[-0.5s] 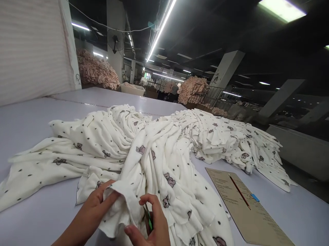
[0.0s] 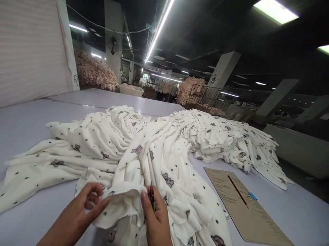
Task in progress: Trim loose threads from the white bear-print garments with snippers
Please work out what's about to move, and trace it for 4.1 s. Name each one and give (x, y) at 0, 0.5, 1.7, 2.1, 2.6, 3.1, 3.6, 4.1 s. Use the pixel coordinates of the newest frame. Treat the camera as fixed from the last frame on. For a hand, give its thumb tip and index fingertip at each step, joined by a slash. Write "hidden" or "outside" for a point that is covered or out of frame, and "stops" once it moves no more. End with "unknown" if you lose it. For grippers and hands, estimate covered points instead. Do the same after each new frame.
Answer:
green-handled thread snippers: (153, 200) hidden (152, 210) (157, 222) (152, 224) (154, 230) (155, 230) (163, 222)
white bear-print garment: (131, 167) (131, 165) (142, 167) (142, 166) (140, 168) (141, 170) (141, 170) (116, 154)
left hand: (110, 198)/(106, 197) (124, 194)/(122, 192) (139, 206)/(140, 209) (138, 202)/(137, 202) (135, 212)/(141, 211) (129, 222)/(141, 218) (132, 225)/(145, 223) (90, 227)/(100, 196)

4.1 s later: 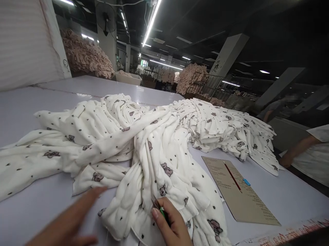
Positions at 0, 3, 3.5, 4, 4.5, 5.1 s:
green-handled thread snippers: (162, 211) hidden (152, 215) (170, 210) (155, 201) (150, 217)
white bear-print garment: (135, 181) (142, 173) (141, 172) (114, 163) hidden hidden
white bear-print garment: hidden hidden hidden (130, 194) (117, 192) (124, 185)
left hand: (89, 215)/(98, 186) (142, 196)/(141, 203) (144, 203)/(145, 211) unknown

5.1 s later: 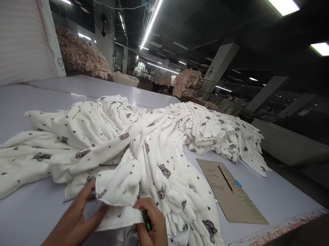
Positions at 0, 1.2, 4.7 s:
green-handled thread snippers: (147, 220) (142, 219) (158, 206)
white bear-print garment: (121, 188) (124, 184) (98, 183)
left hand: (112, 201)/(109, 180) (133, 203)/(134, 220) (130, 220)/(136, 204)
right hand: (136, 222)/(132, 217) (135, 209)/(133, 210) (150, 203)/(144, 202)

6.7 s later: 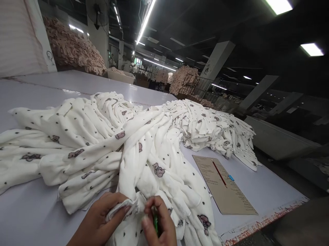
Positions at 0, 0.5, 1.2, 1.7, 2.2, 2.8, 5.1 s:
green-handled thread snippers: (155, 220) (157, 212) (149, 220) (146, 215) (182, 204) (154, 224) (138, 233)
white bear-print garment: (130, 171) (130, 171) (131, 171) (132, 171) (117, 145) stops
white bear-print garment: hidden hidden hidden hidden (121, 180) (129, 189) (126, 186)
left hand: (131, 207)/(132, 214) (134, 211)/(136, 212) (136, 205)/(133, 218) (139, 205)/(135, 223) (101, 194)/(98, 175) (118, 199)/(125, 196) (120, 216)/(129, 211)
right hand: (146, 211)/(146, 207) (149, 203)/(147, 211) (141, 215)/(139, 224) (141, 211)/(137, 219) (180, 204)/(176, 207) (136, 226)/(145, 204) (128, 235)/(129, 232)

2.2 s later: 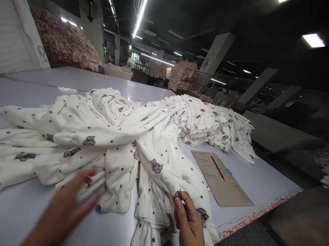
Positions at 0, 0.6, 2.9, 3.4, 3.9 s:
green-handled thread snippers: (180, 200) (152, 220) (136, 229) (151, 195) (150, 204)
white bear-print garment: (119, 178) (126, 186) (123, 183) (120, 182) (120, 181)
left hand: (99, 191)/(95, 173) (115, 197)/(122, 193) (117, 214)/(126, 208) (127, 190)/(124, 203) (131, 199)/(130, 203)
right hand: (178, 199)/(174, 203) (134, 222)/(143, 201) (125, 232)/(127, 228) (143, 191)/(143, 188) (137, 201)/(136, 208)

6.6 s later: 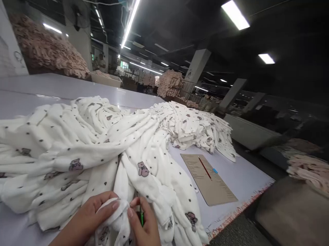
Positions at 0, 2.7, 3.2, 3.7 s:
green-handled thread snippers: (141, 216) (162, 220) (165, 212) (160, 213)
white bear-print garment: (111, 188) (94, 202) stops
white bear-print garment: (143, 171) (143, 171) (143, 176) (134, 191)
right hand: (133, 207)/(131, 207) (151, 221)/(150, 226) (159, 213)/(158, 206) (153, 205)/(145, 222)

